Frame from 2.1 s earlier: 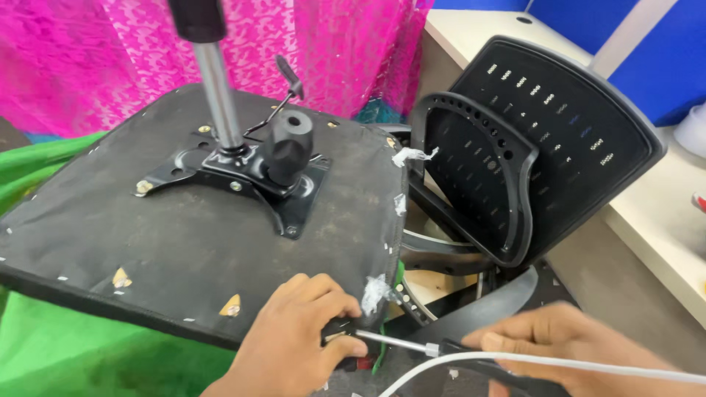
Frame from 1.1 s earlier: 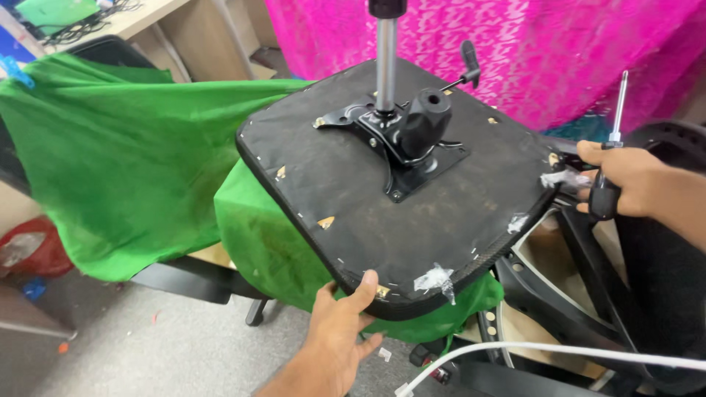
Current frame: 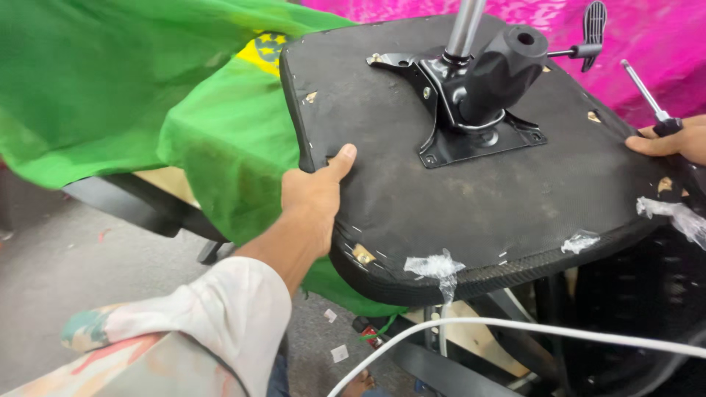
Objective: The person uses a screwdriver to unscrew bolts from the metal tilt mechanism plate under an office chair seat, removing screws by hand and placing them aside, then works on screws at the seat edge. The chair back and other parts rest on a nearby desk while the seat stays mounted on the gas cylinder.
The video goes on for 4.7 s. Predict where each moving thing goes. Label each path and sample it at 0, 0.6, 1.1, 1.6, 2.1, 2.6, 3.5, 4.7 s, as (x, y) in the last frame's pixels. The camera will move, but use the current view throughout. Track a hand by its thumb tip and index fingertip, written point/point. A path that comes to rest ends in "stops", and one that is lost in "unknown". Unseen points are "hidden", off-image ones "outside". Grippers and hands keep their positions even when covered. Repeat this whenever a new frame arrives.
black-handled screwdriver: (665, 124) (703, 260) (546, 312) (532, 330) (559, 367) outside outside outside
black chair seat with tilt mechanism and gas cylinder: (469, 143) (418, 135) (402, 151) (392, 149) (384, 125) (436, 151) stops
left hand: (351, 150)/(338, 169) (310, 47)/(304, 76) (316, 90)/(293, 96) (272, 113)/(271, 78) (287, 197)/(261, 152) (442, 327)/(465, 275) outside outside
right hand: (623, 143)/(617, 143) (635, 252)/(617, 250) (508, 284)/(514, 277) (497, 303)/(503, 304) (521, 352)/(512, 342) outside outside outside

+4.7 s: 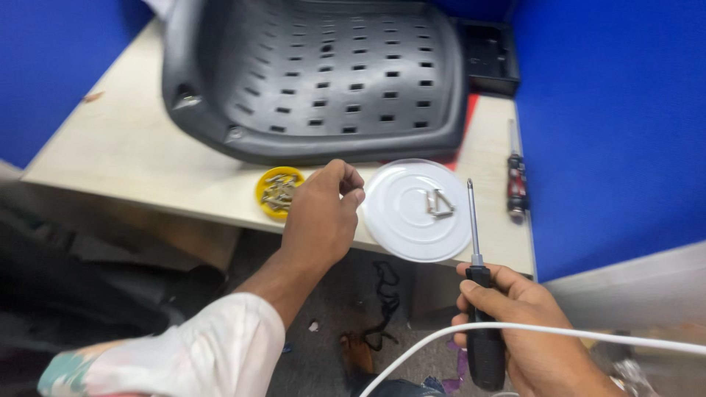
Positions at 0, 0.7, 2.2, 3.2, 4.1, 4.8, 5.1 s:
black-handled screwdriver: (479, 281) outside hidden hidden hidden hidden hidden
left hand: (362, 192)/(356, 184) outside unknown
right hand: (472, 286)/(463, 285) outside unknown

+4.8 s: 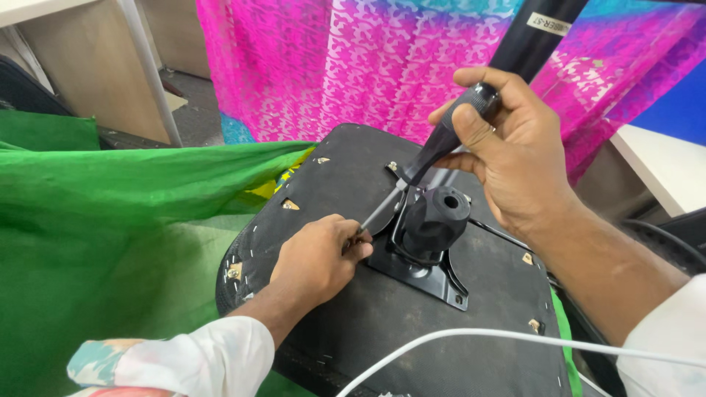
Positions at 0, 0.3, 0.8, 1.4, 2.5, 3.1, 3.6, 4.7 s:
black-handled screwdriver: (422, 162) (419, 166) (411, 169) (405, 168) (402, 168) (400, 166) stops
left hand: (367, 249)/(363, 245) (372, 248)/(368, 242) (366, 243)/(367, 243) (362, 242)/(368, 237) (363, 242)/(372, 231) (369, 237)/(375, 226) (377, 239)/(376, 237) (367, 233)/(374, 228)
right hand: (460, 112)/(458, 83) (438, 122)/(433, 90) (426, 126)/(416, 89) (415, 135)/(408, 109) (415, 119)/(417, 113) (417, 128)/(423, 116) (425, 117)/(414, 103) (417, 113)/(420, 100)

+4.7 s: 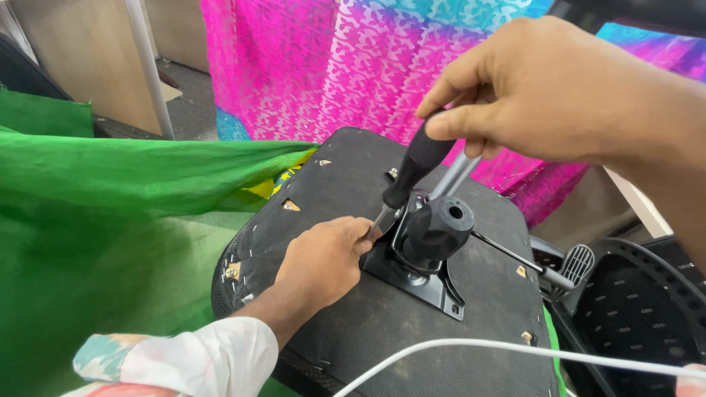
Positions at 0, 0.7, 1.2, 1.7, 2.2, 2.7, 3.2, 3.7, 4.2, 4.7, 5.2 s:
black-handled screwdriver: (406, 179) (406, 180) (406, 176) (396, 179) (386, 171) (396, 159) (402, 161) (400, 160) (378, 165) (387, 164) (386, 166)
silver screw: hidden hidden hidden (348, 249) (344, 248) (358, 246) (358, 239) (357, 237) (353, 241) (346, 246) (346, 245)
left hand: (366, 242)/(373, 238) (369, 247)/(357, 244) (364, 241)/(360, 240) (355, 233)/(363, 228) (351, 223)/(360, 234) (414, 182)/(413, 163) (395, 173)/(408, 155) (405, 186)/(405, 169) (414, 190)/(407, 147) (417, 190)/(407, 158) (408, 189)/(406, 168)
right hand: (436, 130)/(438, 117) (452, 141)/(439, 112) (417, 129)/(407, 87) (396, 103)/(451, 136) (431, 123)/(406, 104) (428, 138)/(391, 102) (437, 114)/(401, 75) (448, 114)/(412, 101) (437, 34)/(457, 40) (425, 118)/(398, 103) (431, 119)/(399, 109)

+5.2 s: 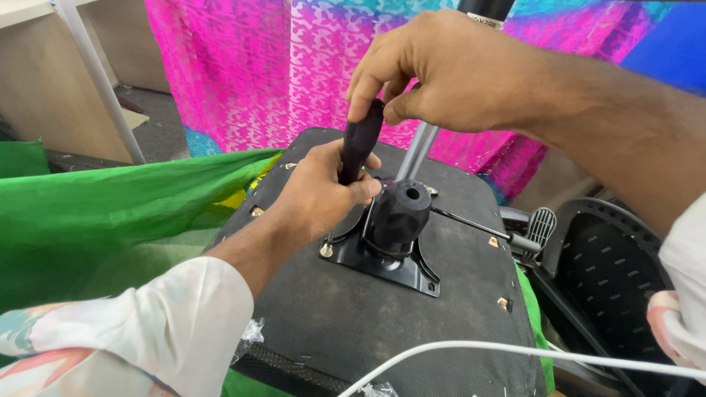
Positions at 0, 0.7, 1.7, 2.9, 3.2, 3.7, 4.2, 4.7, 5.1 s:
black-handled screwdriver: (351, 170) (353, 173) (359, 182) (364, 178) (365, 180) (364, 181) (360, 174) (362, 175) (370, 181)
left hand: (377, 188)/(373, 168) (357, 213)/(353, 197) (340, 230)/(344, 223) (349, 236)/(347, 227) (350, 234)/(351, 227) (347, 235)/(349, 227) (348, 232)/(350, 229) (353, 236)/(354, 227) (356, 240)/(357, 235)
right hand: (383, 121)/(351, 116) (370, 131)/(358, 114) (401, 128)/(372, 119) (387, 136)/(388, 121) (377, 148)/(358, 117) (380, 152)/(364, 123) (363, 153)/(337, 129) (373, 142)/(356, 114) (396, 154)/(372, 130)

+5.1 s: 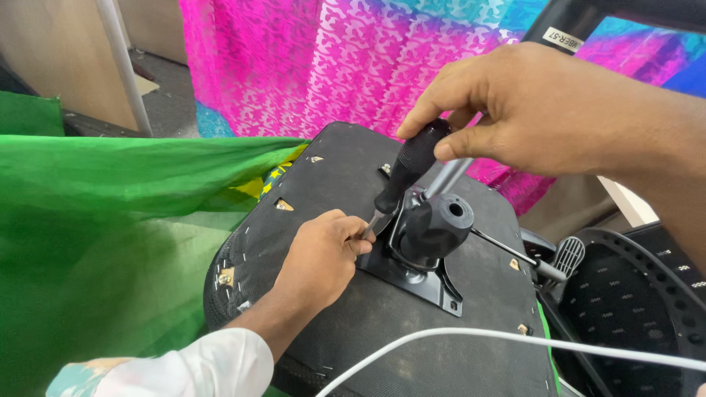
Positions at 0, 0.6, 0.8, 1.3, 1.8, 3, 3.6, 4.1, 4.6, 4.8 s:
black-handled screwdriver: (396, 187) (398, 190) (399, 196) (381, 190) (381, 195) (383, 186) stops
left hand: (366, 244)/(367, 240) (362, 242)/(360, 232) (362, 242)/(361, 232) (352, 238)/(358, 229) (356, 243)/(357, 235) (358, 236)/(357, 227) (355, 229)/(354, 224) (357, 227)/(361, 225) (353, 237)/(355, 234) (353, 238)/(359, 234)
right hand: (431, 161)/(403, 130) (430, 145)/(429, 131) (418, 159)/(397, 117) (412, 153)/(409, 119) (397, 160)/(379, 109) (412, 145)/(410, 126) (413, 136)/(416, 134) (425, 152)/(402, 133) (405, 163)/(392, 125) (410, 147)/(412, 134)

